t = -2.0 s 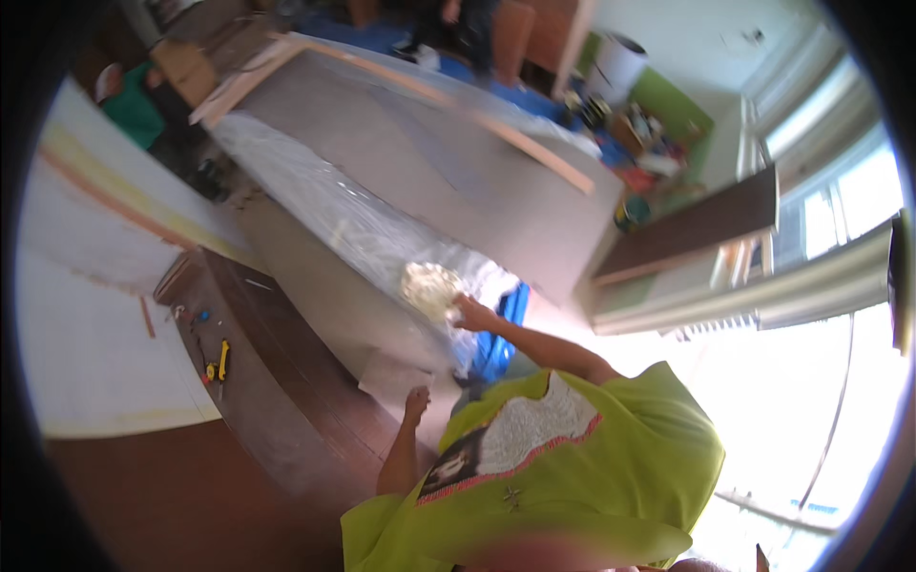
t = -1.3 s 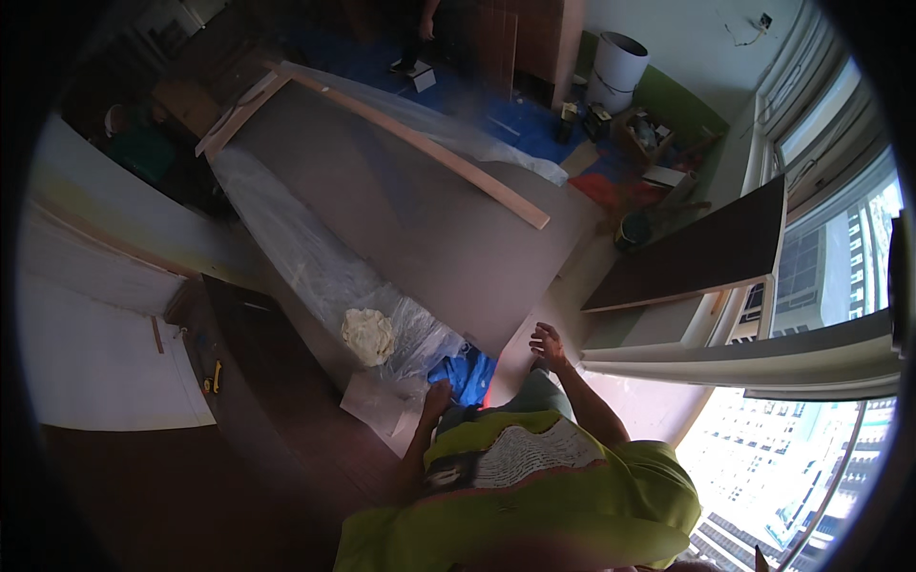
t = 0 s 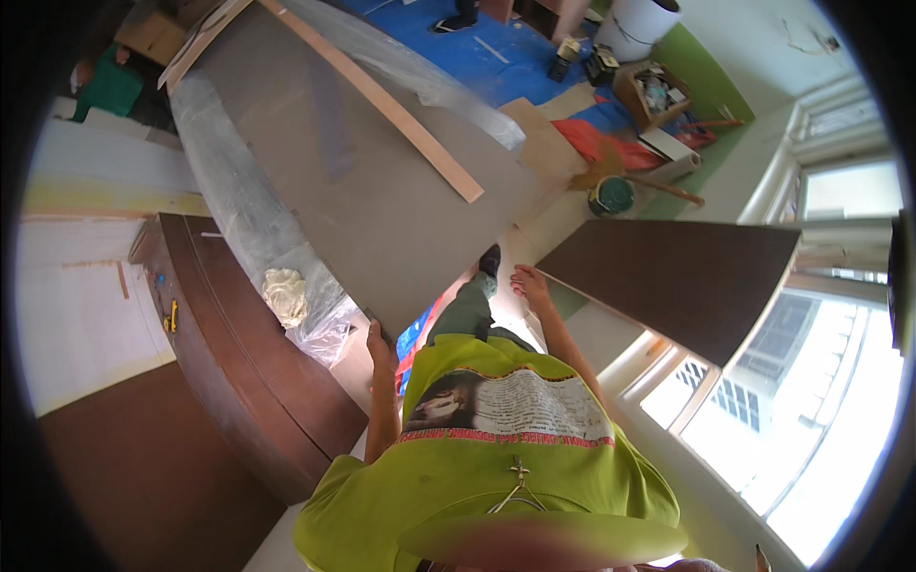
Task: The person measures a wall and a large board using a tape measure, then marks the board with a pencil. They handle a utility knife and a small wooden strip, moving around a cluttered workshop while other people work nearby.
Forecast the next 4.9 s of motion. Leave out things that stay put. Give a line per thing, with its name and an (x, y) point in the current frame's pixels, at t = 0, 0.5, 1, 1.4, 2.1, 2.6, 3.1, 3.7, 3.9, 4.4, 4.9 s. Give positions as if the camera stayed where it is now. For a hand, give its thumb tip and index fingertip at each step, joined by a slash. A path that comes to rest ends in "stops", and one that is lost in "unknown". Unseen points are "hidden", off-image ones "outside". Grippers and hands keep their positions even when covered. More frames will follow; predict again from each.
large grey laminate sheet: (358, 179) (360, 164) (284, 196) stops
tapered wood-grain laminate strip: (332, 126) (332, 126) (332, 126) (332, 126) (332, 126) (332, 126) (332, 126) (306, 107) (319, 116) (330, 126) (338, 139)
left hand: (375, 319)/(385, 312) (369, 334)/(379, 327) (411, 368)/(417, 367) (507, 377)/(504, 376) (425, 440)/(426, 435) (450, 426)/(452, 423) (390, 447)/(394, 444) (372, 422)/(374, 419) (355, 426)/(358, 423) (342, 421)/(347, 418) (324, 428)/(330, 424)
right hand: (518, 269)/(515, 266) (536, 213)/(534, 213) (549, 195)/(545, 196) (533, 92)/(532, 88) (379, 238)/(375, 217) (351, 182)/(350, 153) (355, 178)/(360, 161) (340, 157)/(351, 149) (347, 122)/(359, 123) (389, 165)/(389, 166) (393, 185)/(394, 191)

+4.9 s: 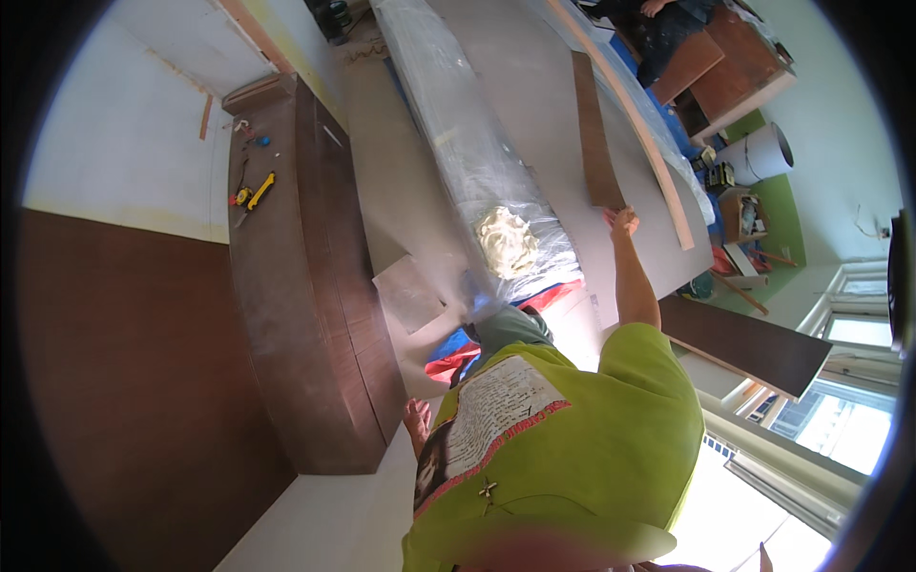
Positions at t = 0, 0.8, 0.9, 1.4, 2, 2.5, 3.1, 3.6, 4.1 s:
tapered wood-grain laminate strip: (594, 136) (455, 151) (456, 143) (451, 105) (521, 127) (502, 57) stops
left hand: (411, 399)/(413, 396) (396, 222)/(390, 218) (396, 211)/(390, 207) (378, 147)/(379, 146) (371, 177)/(372, 175) (321, 266)/(313, 271) (308, 318)/(305, 333) stops
right hand: (630, 203)/(619, 207) (420, 245)/(414, 249) (429, 234)/(425, 238) (481, 107)/(477, 108) (531, 118)/(544, 119) outside (136, 112)/(122, 100) (240, 130)/(237, 122) (279, 95)/(273, 79)

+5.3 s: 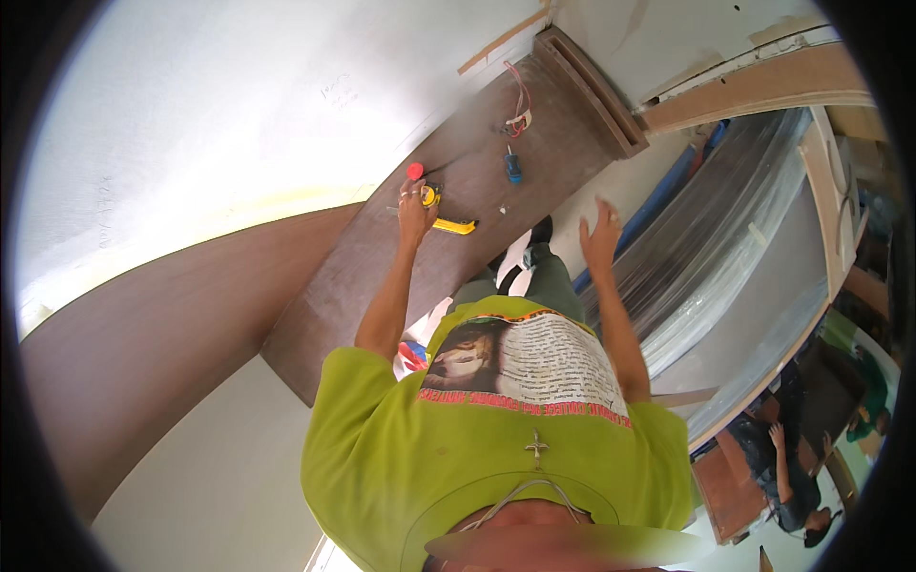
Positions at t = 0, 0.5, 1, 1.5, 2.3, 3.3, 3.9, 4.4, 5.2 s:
yellow tape measure: (428, 196) (423, 215) (389, 269) (398, 278) (404, 281) (404, 281) (406, 280) (425, 276) (527, 316)
small red cap: (415, 172) (415, 172) (412, 184) (450, 197) stops
left hand: (432, 204)/(423, 183) (439, 225)/(426, 198) (386, 255)/(407, 253) (398, 264)/(414, 268) (404, 266)/(418, 275) (405, 269)/(417, 278) (408, 263)/(422, 272) (430, 254)/(441, 260) (535, 305)/(545, 287)
right hand: (585, 219)/(601, 197) (511, 232)/(521, 210) (422, 207)/(410, 190) (479, 162)/(484, 146) (483, 158)/(482, 148) (496, 134)/(506, 136) (499, 164)/(488, 171) (476, 248)/(468, 244) (543, 304)/(542, 300)

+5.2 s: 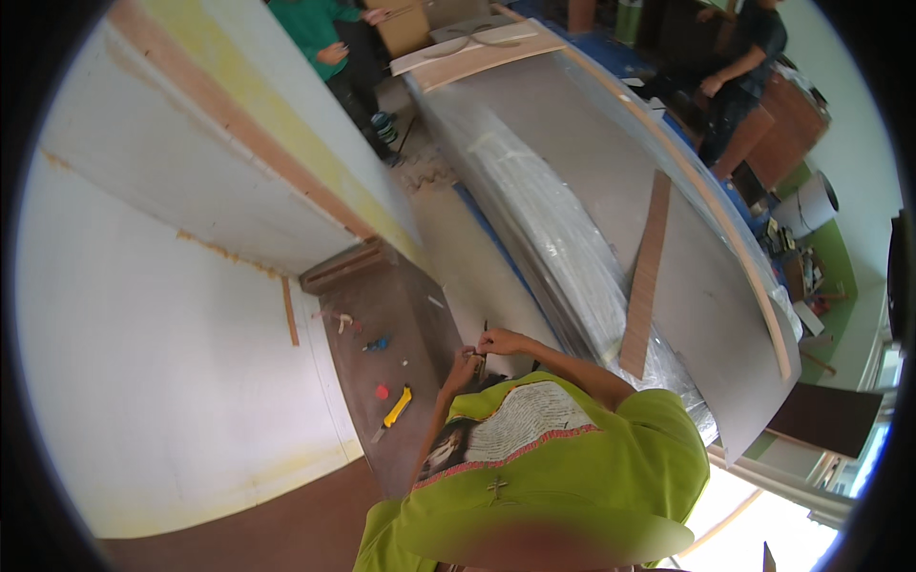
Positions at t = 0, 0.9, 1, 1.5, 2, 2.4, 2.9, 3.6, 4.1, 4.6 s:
yellow tape measure: (477, 366) (544, 352) (539, 353) (502, 342) (525, 342) (541, 341) (542, 343) (535, 333) (521, 352) (555, 390)
left hand: (477, 357)/(472, 345) (553, 347)/(558, 341) (547, 350)/(553, 345) (510, 335)/(517, 331) (529, 337)/(534, 334) (546, 337)/(549, 335) (548, 333)/(550, 332) (538, 336)/(545, 335) (532, 353)/(535, 354) (568, 390)/(563, 391)
right hand: (477, 351)/(480, 350) (589, 366)/(581, 365) (588, 376)/(580, 377) (641, 336)/(631, 336) (665, 357)/(658, 359) (652, 381)/(642, 379) (694, 368)/(685, 369) (569, 493)/(564, 488) (568, 501)/(565, 497) (664, 528)/(660, 525)

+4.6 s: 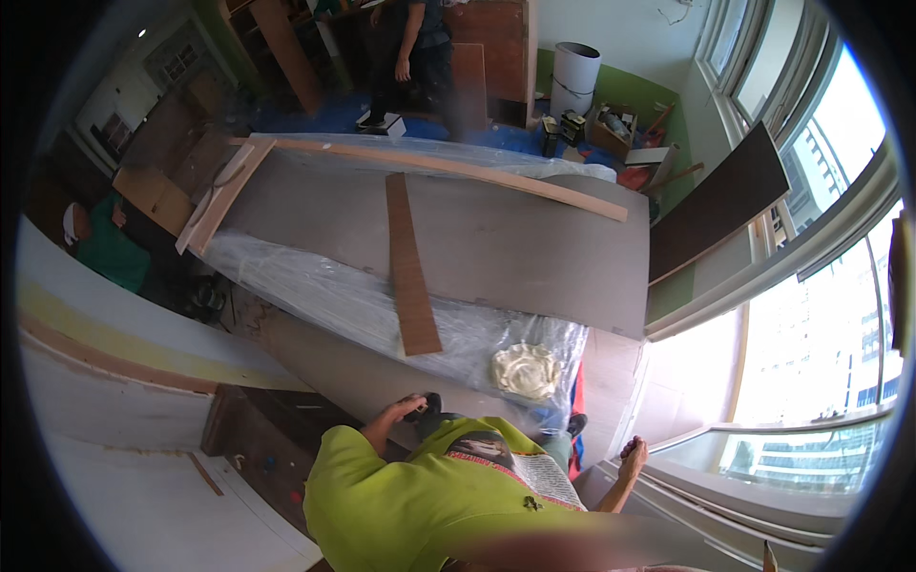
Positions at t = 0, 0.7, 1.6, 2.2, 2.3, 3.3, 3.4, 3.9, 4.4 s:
yellow tape measure: (418, 409) hidden hidden hidden hidden hidden hidden hidden (663, 284)
left hand: (426, 401)/(427, 405) (534, 429)/(527, 434) (607, 400)/(606, 410) (611, 355)/(612, 361) (615, 347)/(617, 352) (644, 266)/(646, 273) (649, 266)/(651, 272) (652, 278)/(655, 282) (655, 273)/(657, 280)
right hand: (642, 436)/(635, 437) (699, 422)/(695, 420) (700, 250)/(694, 249) (670, 231)/(665, 232) (668, 225)/(664, 227) (642, 119)/(642, 122) (648, 150)/(649, 154) (671, 182)/(669, 186) (666, 172)/(663, 174)

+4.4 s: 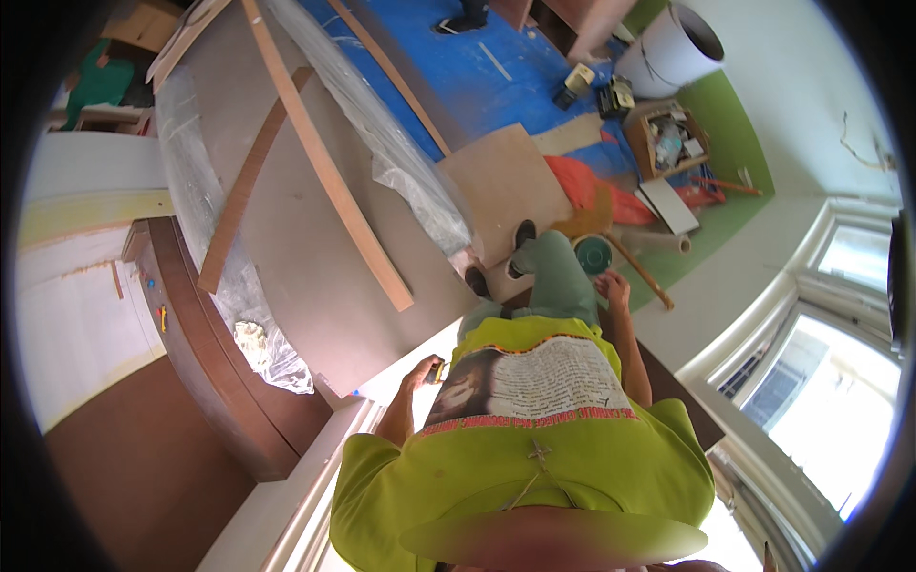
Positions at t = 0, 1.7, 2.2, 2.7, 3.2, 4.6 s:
yellow tape measure: (435, 373) hidden (411, 58) (350, 33) (321, 1) outside
left hand: (439, 359)/(441, 362) (488, 113)/(492, 119) (402, 56)/(403, 58) (344, 30)/(348, 34) outside outside

